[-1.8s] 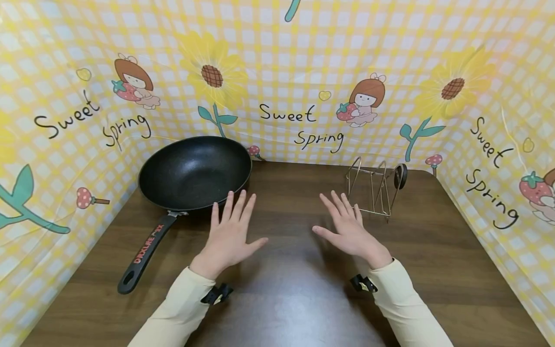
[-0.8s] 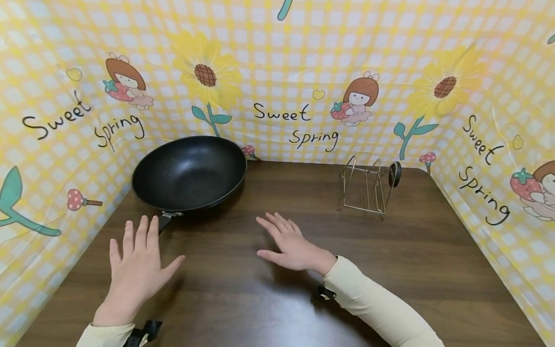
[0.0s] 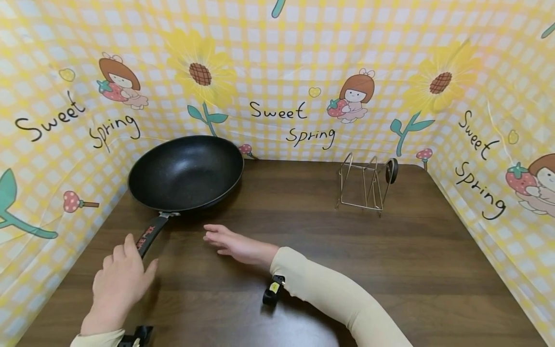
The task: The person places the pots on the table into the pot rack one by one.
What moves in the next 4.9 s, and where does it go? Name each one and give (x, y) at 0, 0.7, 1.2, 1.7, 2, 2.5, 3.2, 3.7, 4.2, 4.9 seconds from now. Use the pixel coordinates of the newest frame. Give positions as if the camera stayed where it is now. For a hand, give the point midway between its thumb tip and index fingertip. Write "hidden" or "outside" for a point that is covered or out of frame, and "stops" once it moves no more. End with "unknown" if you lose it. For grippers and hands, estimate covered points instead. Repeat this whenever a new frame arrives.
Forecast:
black wok with long handle: (185, 177) (185, 178) (202, 181) (212, 184) (214, 183) (227, 171) (238, 140) (242, 134) (250, 141) (263, 133)
left hand: (137, 246) (142, 246) (159, 252) (174, 254) (179, 254) (193, 250) (216, 249) (240, 258) (253, 269) (270, 271)
right hand: (199, 230) (193, 220) (191, 224) (186, 226) (184, 229) (195, 224) (212, 212) (226, 211) (239, 216) (254, 215)

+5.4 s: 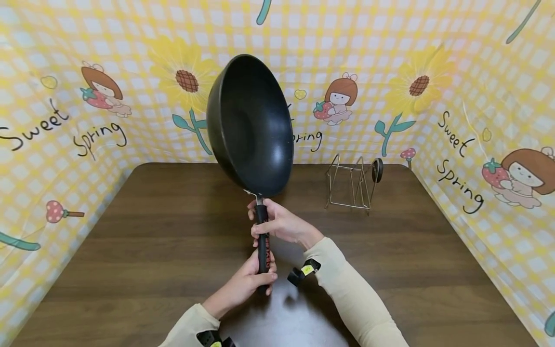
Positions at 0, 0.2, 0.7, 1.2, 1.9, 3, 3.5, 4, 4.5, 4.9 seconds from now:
black wok with long handle: (251, 133) (255, 133) (268, 132) (279, 126) (318, 118) (382, 114) (384, 125) (381, 132) (385, 141) (380, 148)
left hand: (267, 266) (269, 267) (281, 265) (291, 265) (309, 262) (347, 261) stops
right hand: (244, 218) (248, 221) (262, 223) (273, 222) (297, 213) (341, 212) (346, 214) (346, 213) (348, 217) (346, 219)

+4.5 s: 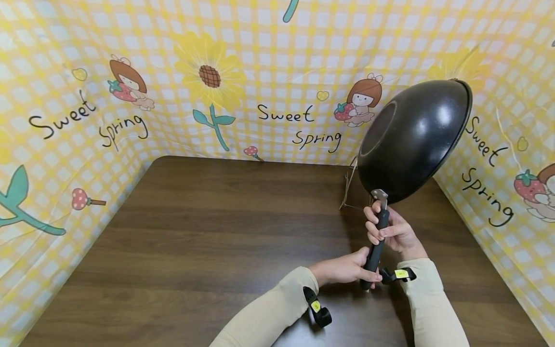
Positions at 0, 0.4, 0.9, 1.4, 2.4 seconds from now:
black wok with long handle: (411, 146) (405, 152) (398, 160) stops
left hand: (368, 269) (366, 270) (361, 272) stops
right hand: (368, 222) (366, 224) (361, 227) (357, 229) (353, 231)

